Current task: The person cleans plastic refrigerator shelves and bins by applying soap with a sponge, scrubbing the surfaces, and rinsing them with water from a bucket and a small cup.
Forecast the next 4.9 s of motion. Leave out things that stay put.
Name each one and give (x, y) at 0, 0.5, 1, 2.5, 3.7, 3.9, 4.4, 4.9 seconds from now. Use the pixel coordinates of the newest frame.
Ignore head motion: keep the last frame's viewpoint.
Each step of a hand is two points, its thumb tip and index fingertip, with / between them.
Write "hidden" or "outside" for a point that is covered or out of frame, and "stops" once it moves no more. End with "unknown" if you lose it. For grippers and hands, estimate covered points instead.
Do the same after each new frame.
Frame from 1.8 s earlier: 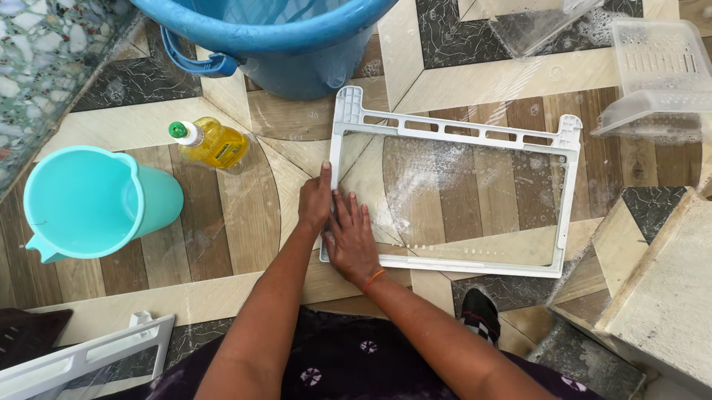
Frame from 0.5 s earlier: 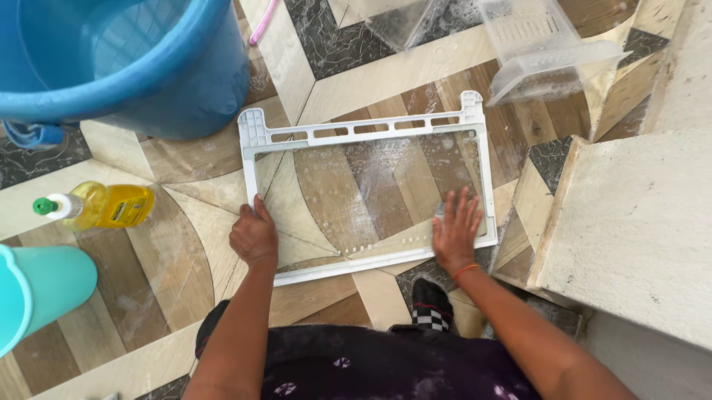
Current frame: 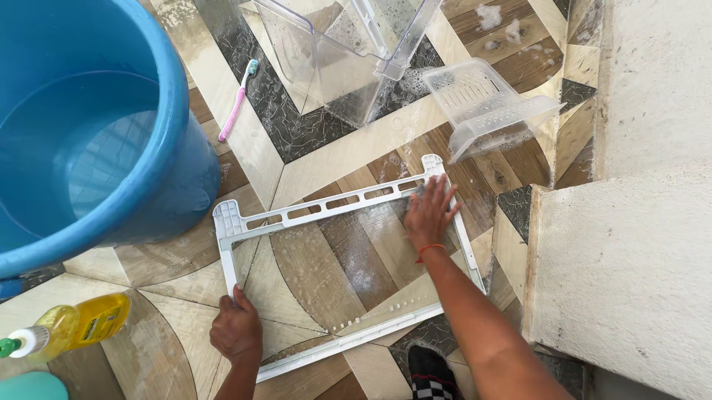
white-framed glass refrigerator shelf: (350, 272) (358, 246) (336, 247) (359, 267) (330, 345) (311, 311) (208, 293) (225, 368)
dark grey-green scrub pad: (421, 191) hidden hidden (504, 207) stops
left hand: (239, 288)/(238, 309) (245, 289)/(241, 306) (242, 285)/(241, 304) (241, 288)/(246, 307) (245, 310)/(250, 301) (249, 292)/(259, 316) (246, 298)/(255, 314) (272, 296)/(273, 301)
right hand: (417, 193)/(438, 175) (423, 170)/(421, 145) (387, 179)/(401, 157) (445, 194)/(456, 195) (495, 243)/(485, 225) (457, 246)/(464, 231) (238, 264)/(234, 227) (329, 148)/(337, 113)

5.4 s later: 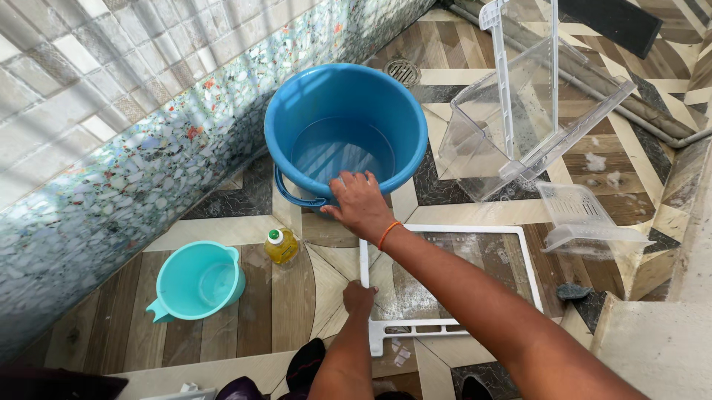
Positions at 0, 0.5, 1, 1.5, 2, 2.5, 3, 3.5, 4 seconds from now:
white-framed glass refrigerator shelf: (456, 278) (465, 273) (470, 285) (472, 319) (472, 319) (472, 319) (472, 319) (472, 319) (449, 325)
turquoise plastic mug: (200, 281) (200, 281) (200, 281) (195, 285) (182, 270) (350, 140) (346, 157) (373, 123) (483, 290)
left hand: (375, 289)/(364, 290) (364, 282)/(356, 290) (387, 294)/(365, 287) (232, 316)/(218, 296) (196, 267)/(199, 247) (322, 161)/(310, 121) (316, 166)/(309, 130) (317, 166)/(308, 152) (371, 289)/(360, 282)
right hand: (319, 217)/(329, 186) (318, 236)/(322, 186) (326, 240)/(331, 185) (329, 246)/(335, 185) (306, 225)/(316, 148) (348, 147)/(349, 134) (317, 178)/(310, 169) (371, 124)/(384, 121) (475, 301)/(482, 286)

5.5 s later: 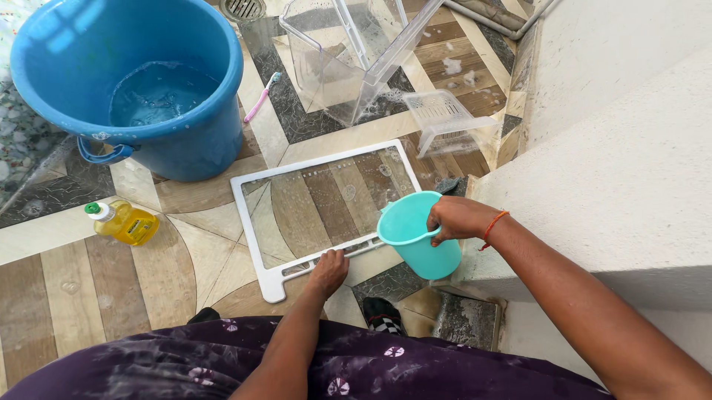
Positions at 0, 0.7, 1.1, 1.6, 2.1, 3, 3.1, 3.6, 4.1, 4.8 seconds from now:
white-framed glass refrigerator shelf: (328, 213) (331, 213) (366, 165) (308, 145) (330, 131) (328, 91) (321, 80) (254, 55) (281, 78) (297, 77)
turquoise plastic mug: (421, 236) (441, 213) (480, 153) (382, 160) (450, 157) (491, 55) (493, 12) (508, 47) (466, 89) (527, 16)
left hand: (339, 268)/(338, 265) (344, 257)/(347, 249) (339, 172)/(335, 171) (311, 117)/(289, 109) (336, 101)/(325, 101) (359, 21)/(336, 42) (350, 15)/(344, 28) outside outside outside
right hand: (437, 247)/(437, 239) (453, 217)/(454, 206) (497, 152)/(503, 133) (379, 150)/(384, 132) (432, 140)/(444, 129) (476, 7)/outside outside outside (474, 78)/(496, 67) outside

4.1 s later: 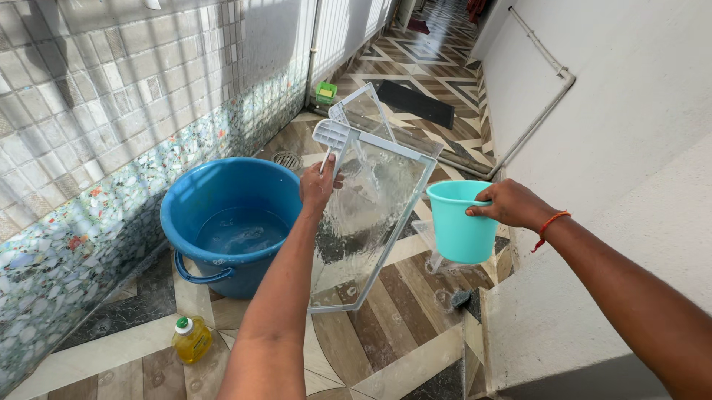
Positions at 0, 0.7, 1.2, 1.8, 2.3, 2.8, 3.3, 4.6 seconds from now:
white-framed glass refrigerator shelf: (358, 220) (371, 222) (383, 221) (387, 249) (392, 208) (396, 247) (358, 232) (357, 230)
turquoise plastic mug: (463, 222) (491, 193) (460, 81) (253, 235) (258, 241) (235, 228) (354, 102) (432, 310)
left hand: (333, 155)/(337, 168) (355, 136)/(356, 147) (385, 146)/(377, 150) (404, 149)/(408, 165) (378, 178)/(389, 178) (373, 178)/(378, 181) (314, 169)/(317, 171) (300, 157)/(302, 157)
right hand: (467, 217)/(478, 209) (464, 177)/(474, 159) (400, 109)/(406, 110) (262, 229)/(264, 232) (263, 268)/(260, 267) (250, 226)/(253, 224) (401, 81)/(398, 67) (422, 319)/(423, 320)

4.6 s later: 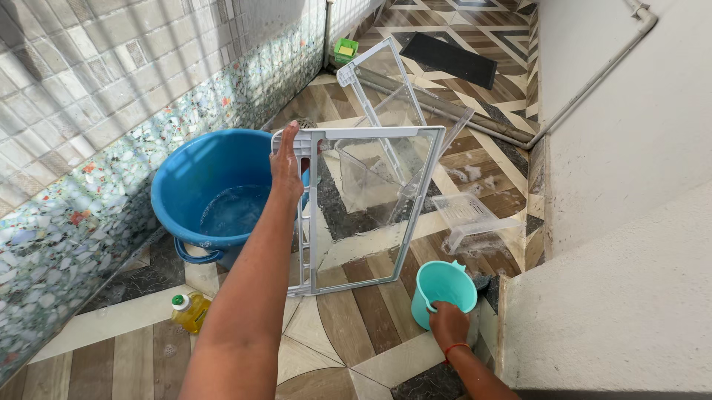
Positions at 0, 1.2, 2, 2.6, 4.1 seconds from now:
white-framed glass refrigerator shelf: (358, 209) (364, 201) (387, 214) (326, 229) (314, 223)
left hand: (292, 127)/(298, 126) (306, 120)/(307, 127) (386, 141)/(365, 140) (280, 176)/(271, 136) (280, 154)/(277, 138)
right hand: (429, 303)/(432, 303) (413, 166)/(440, 153) (407, 249)/(408, 233) (443, 283)/(438, 284) (359, 243)/(373, 239)

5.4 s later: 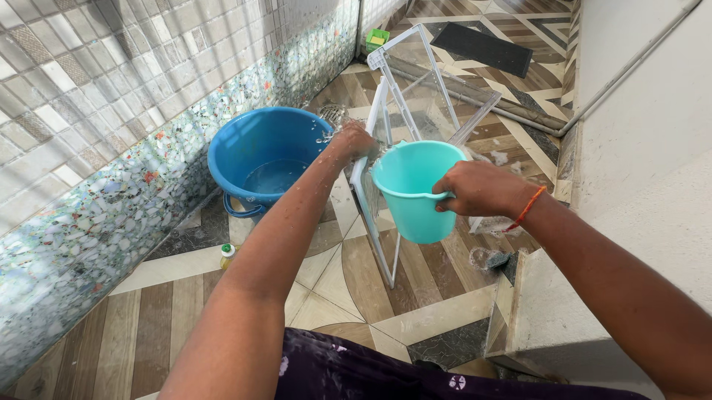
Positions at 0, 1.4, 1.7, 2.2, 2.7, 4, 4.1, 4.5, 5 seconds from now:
white-framed glass refrigerator shelf: (378, 200) (363, 201) (372, 182) (374, 196) (368, 191) (375, 162) (375, 162) (373, 163) (368, 157)
turquoise plastic mug: (419, 191) (404, 176) (436, 165) (416, 194) (443, 257) (435, 239) stops
left hand: (371, 155)/(365, 150) (365, 125)/(342, 136) (363, 137)/(347, 139) (372, 147)/(374, 141) (355, 163)/(359, 136) (362, 108)/(375, 100) (368, 124)/(371, 111) (368, 119)/(374, 105) (369, 122)/(375, 107)
right hand: (446, 211)/(443, 206) (407, 176)/(411, 169) (442, 172)/(449, 167) (415, 192)/(422, 182) (442, 251)/(447, 244) (346, 157)/(350, 132) (339, 169)/(352, 139) (338, 180)/(341, 158) (327, 169)/(330, 159)

